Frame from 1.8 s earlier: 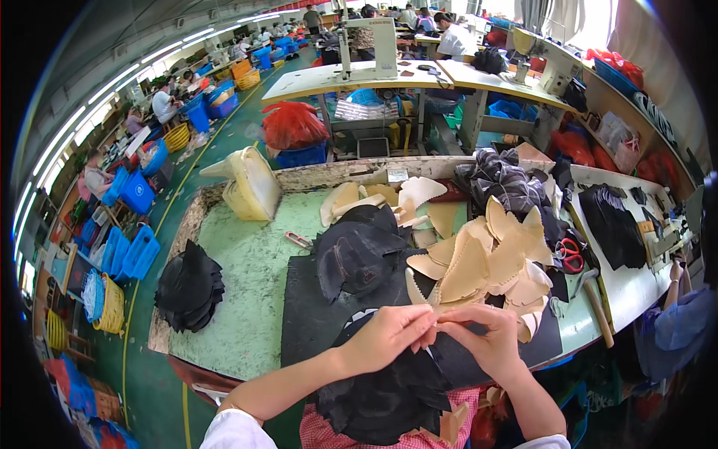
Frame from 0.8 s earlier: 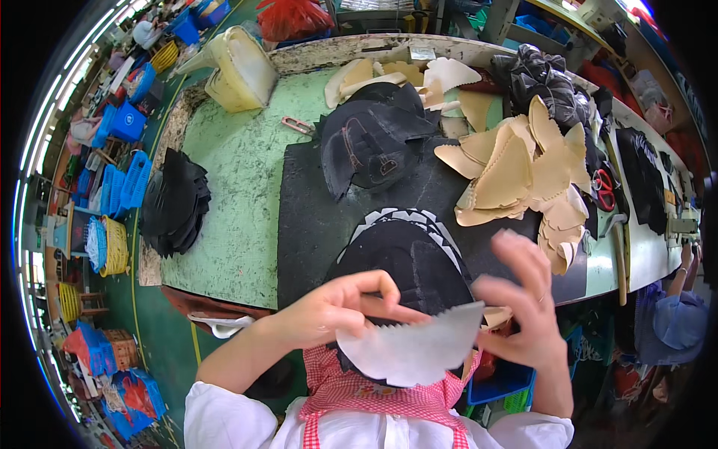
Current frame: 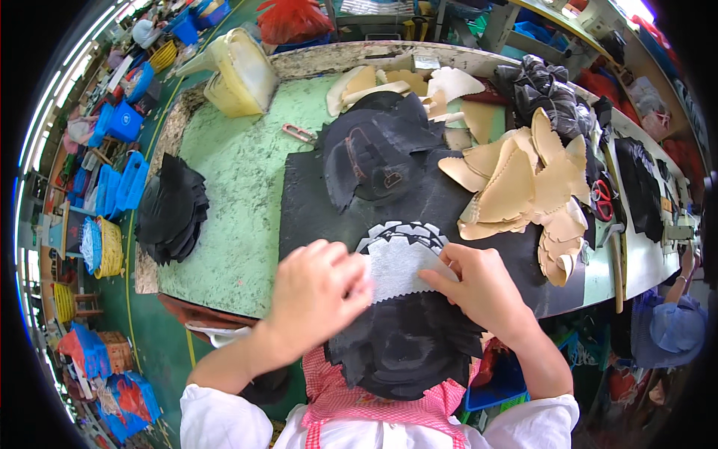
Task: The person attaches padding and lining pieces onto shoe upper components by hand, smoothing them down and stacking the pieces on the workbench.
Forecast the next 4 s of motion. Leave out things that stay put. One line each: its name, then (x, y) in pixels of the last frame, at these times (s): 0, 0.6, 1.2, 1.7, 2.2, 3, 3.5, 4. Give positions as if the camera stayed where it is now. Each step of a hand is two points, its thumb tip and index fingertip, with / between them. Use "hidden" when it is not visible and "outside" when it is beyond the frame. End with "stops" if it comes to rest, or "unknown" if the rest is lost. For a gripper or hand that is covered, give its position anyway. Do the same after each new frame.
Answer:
white serrated lining piece: (402, 269) (393, 275) (414, 276) (421, 275) (421, 275) hidden hidden hidden
white serrated lining piece: hidden hidden hidden hidden (497, 183) (503, 203) (505, 224) (495, 206)
black shoe upper: (376, 148) (376, 148) (376, 148) (376, 148) (370, 125) (402, 342) stops
left hand: (367, 286)/(352, 282) (425, 358)/(424, 276) (423, 349)/(456, 305) (406, 277)/(436, 241) (323, 134)/(326, 131) (468, 226)/(452, 221) (474, 254)/(459, 291) (462, 291)/(452, 292)
right hand: (426, 274)/(445, 275) (427, 284)/(456, 287) (471, 312)/(492, 318) (478, 242)/(480, 215) (504, 192)/(499, 198) (509, 257)/(500, 253) (498, 273)/(489, 263) (481, 280)/(480, 270)

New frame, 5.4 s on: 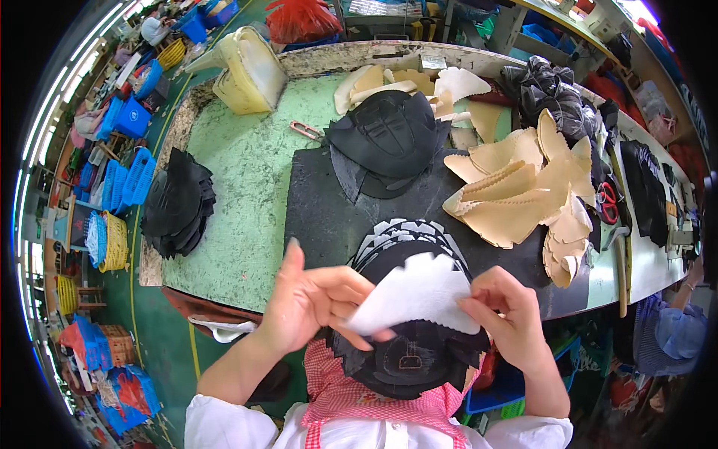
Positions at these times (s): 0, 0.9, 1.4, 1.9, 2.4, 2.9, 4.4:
white serrated lining piece: hidden hidden hidden (496, 190) (521, 194) (510, 220) (504, 242)
black shoe upper: (386, 137) (386, 137) (397, 126) (403, 313) (405, 323) (405, 346) (405, 346)
left hand: (306, 250)/(375, 296) (384, 209)/(377, 188) (375, 133)/(368, 137) (346, 252)/(348, 247) (471, 241)/(467, 226) (471, 248)/(450, 261) (507, 299)/(473, 299)
right hand: (464, 300)/(477, 296) (465, 243)/(481, 247) (391, 207)/(395, 176) (484, 226)/(489, 213) (543, 198)/(539, 197) (495, 276)/(485, 272) (503, 298)/(504, 283)

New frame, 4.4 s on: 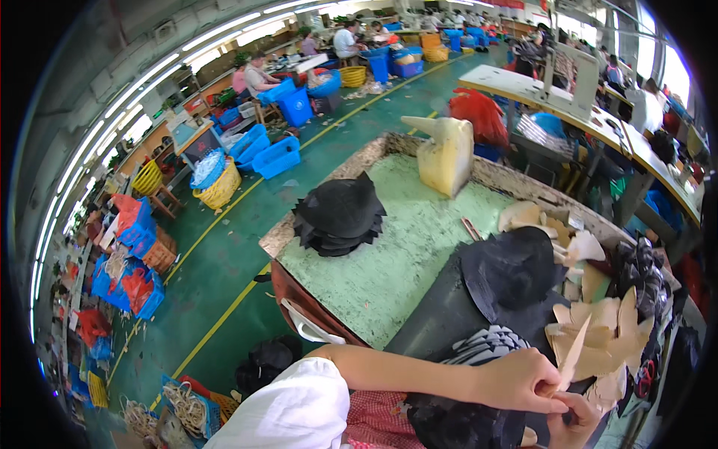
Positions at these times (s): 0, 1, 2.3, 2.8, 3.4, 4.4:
stack of black shoe uppers with white linings: (471, 398) (471, 398) (460, 392) (413, 215) (427, 218) (427, 218)
white serrated lining piece: (573, 357) (494, 379) (474, 374) (412, 188) (425, 192) (425, 192)
white serrated lining piece: hidden hidden hidden hidden (574, 332) (602, 328)
black shoe upper: (466, 418) (466, 418) (450, 417) (423, 220) (433, 223) (433, 223)
black shoe upper: (507, 273) (507, 273) (507, 273) (507, 273) (530, 259) (497, 375)
left hand: (556, 399)/(533, 394) (468, 374)/(448, 379) (444, 393)/(468, 327) (404, 203)/(396, 167) (510, 255)/(517, 241) (547, 373)/(543, 365)
right hand: (547, 406)/(553, 395) (512, 396)/(517, 409) (482, 400)/(522, 375) (553, 344)/(557, 341) (554, 358)/(571, 338) (613, 360)/(622, 345)

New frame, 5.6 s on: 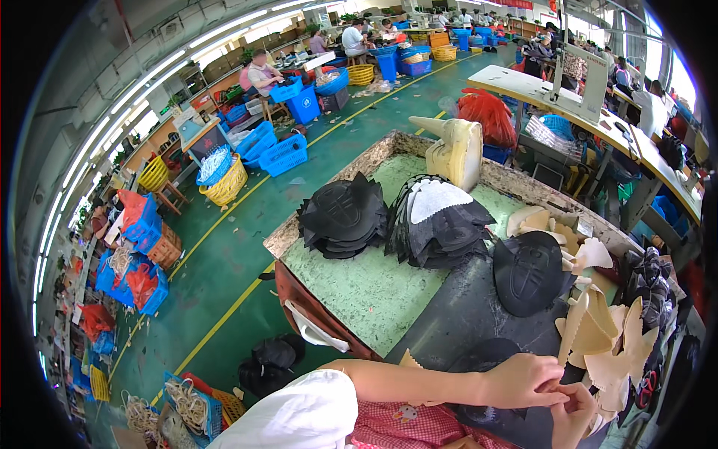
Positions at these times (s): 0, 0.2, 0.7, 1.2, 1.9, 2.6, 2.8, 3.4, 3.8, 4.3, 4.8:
white serrated lining piece: (572, 331) (552, 405) (493, 396) (493, 359) (500, 365) (500, 365) hidden hidden hidden hidden hidden
white serrated lining piece: hidden hidden hidden hidden hidden hidden (583, 330) (565, 383) (558, 394) (549, 393) (549, 378)
black shoe upper: (530, 273) (530, 273) (530, 273) (530, 273) (530, 267) (544, 276) (502, 377) (492, 396) stops
left hand: (558, 396)/(540, 387) (550, 403)/(537, 406) (472, 370)/(490, 387) (474, 358)/(459, 361) (526, 296)/(531, 285) (516, 223)/(519, 218) (513, 344)/(531, 327) (557, 366)/(543, 355) (551, 368)/(518, 380) (546, 354)/(509, 373) (520, 342)/(523, 366)
right hand: (551, 394)/(555, 389) (575, 402)/(568, 398) (505, 417)/(518, 406) (511, 358)/(521, 364) (529, 327)/(535, 316) (548, 315)/(565, 293) (583, 336)/(591, 325) (570, 367)/(573, 363) (558, 376)/(563, 376) (556, 372)/(562, 373) (576, 366)/(583, 359)

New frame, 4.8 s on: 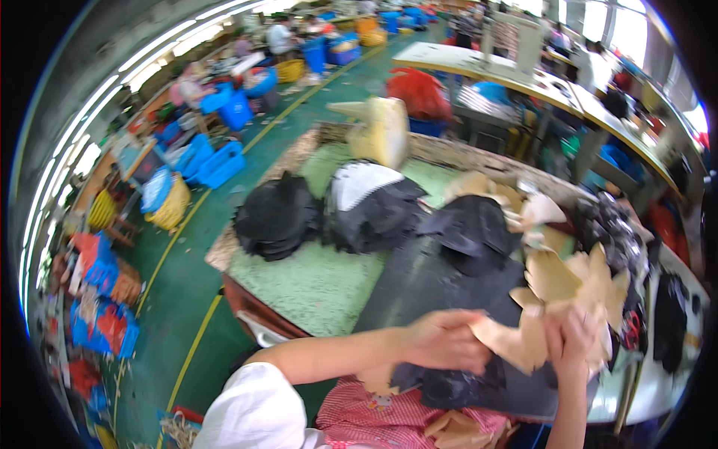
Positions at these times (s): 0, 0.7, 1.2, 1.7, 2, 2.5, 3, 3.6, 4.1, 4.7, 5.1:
white serrated lining piece: (516, 340) (498, 293) (440, 399) (449, 344) (445, 339) (447, 340) (452, 336) (443, 341) hidden hidden hidden
white serrated lining piece: hidden hidden hidden hidden hidden hidden hidden (540, 315) (506, 373) (483, 309) (496, 350)
black shoe upper: (471, 228) (471, 228) (471, 228) (471, 228) (471, 228) (471, 228) (471, 228) (473, 217) (459, 343) stops
left hand: (474, 310)/(482, 335) (484, 354)/(474, 353) (423, 369)/(440, 356) (422, 316)/(426, 350) (429, 338)/(413, 348) (417, 354)/(421, 343) (408, 358)/(439, 347) (443, 222)/(446, 214) (478, 373)/(469, 362) (488, 364)/(483, 360) (495, 379)/(473, 383)
right hand: (543, 324)/(548, 315) (487, 361)/(490, 352) (551, 374)/(544, 375) (472, 351)/(482, 355) (468, 335)/(478, 341) (466, 337)/(492, 345) (468, 370)/(460, 348) (549, 316)/(557, 307) (494, 367)/(503, 358) (498, 363)/(502, 358) (510, 374)/(510, 371)

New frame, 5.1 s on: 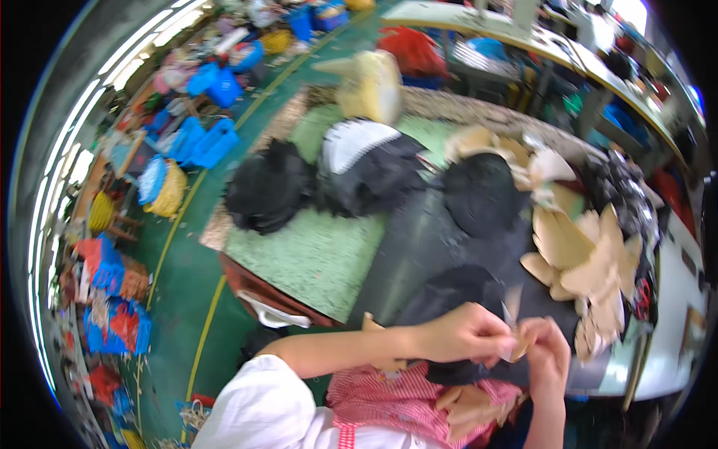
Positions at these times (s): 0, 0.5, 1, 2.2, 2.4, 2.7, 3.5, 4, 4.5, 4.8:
white serrated lining piece: (513, 320) (475, 334) (477, 278) (519, 296) stops
black shoe upper: (482, 193) (482, 193) (482, 193) (444, 124) (403, 129) (475, 335) (497, 345) stops
black shoe upper: hidden hidden hidden (492, 213) (482, 226) (488, 224) stops
curled tan-backed lining piece: hidden hidden hidden (534, 196) (534, 196) (518, 186) (581, 298) (640, 278) (582, 280) (581, 279)
curled tan-backed lining piece: hidden hidden hidden hidden hidden hidden (561, 283) (558, 260) (542, 267) (542, 267)
left hand: (512, 351)/(488, 356) (438, 330)/(467, 328) (448, 283)/(430, 288) (383, 95)/(386, 96) (347, 82)/(362, 86) (484, 290)/(488, 281) (541, 286)/(557, 275) (529, 256)/(536, 249) (535, 248)/(544, 232) (554, 321)/(535, 326)
right hand: (527, 346)/(527, 342) (492, 363)/(505, 342) (484, 287)/(497, 290) (516, 238)/(513, 256) (521, 246)/(531, 260) (535, 188)/(540, 182) (580, 300)/(581, 296) (633, 296)/(634, 289) (572, 302)/(584, 280) (560, 308)/(589, 264)

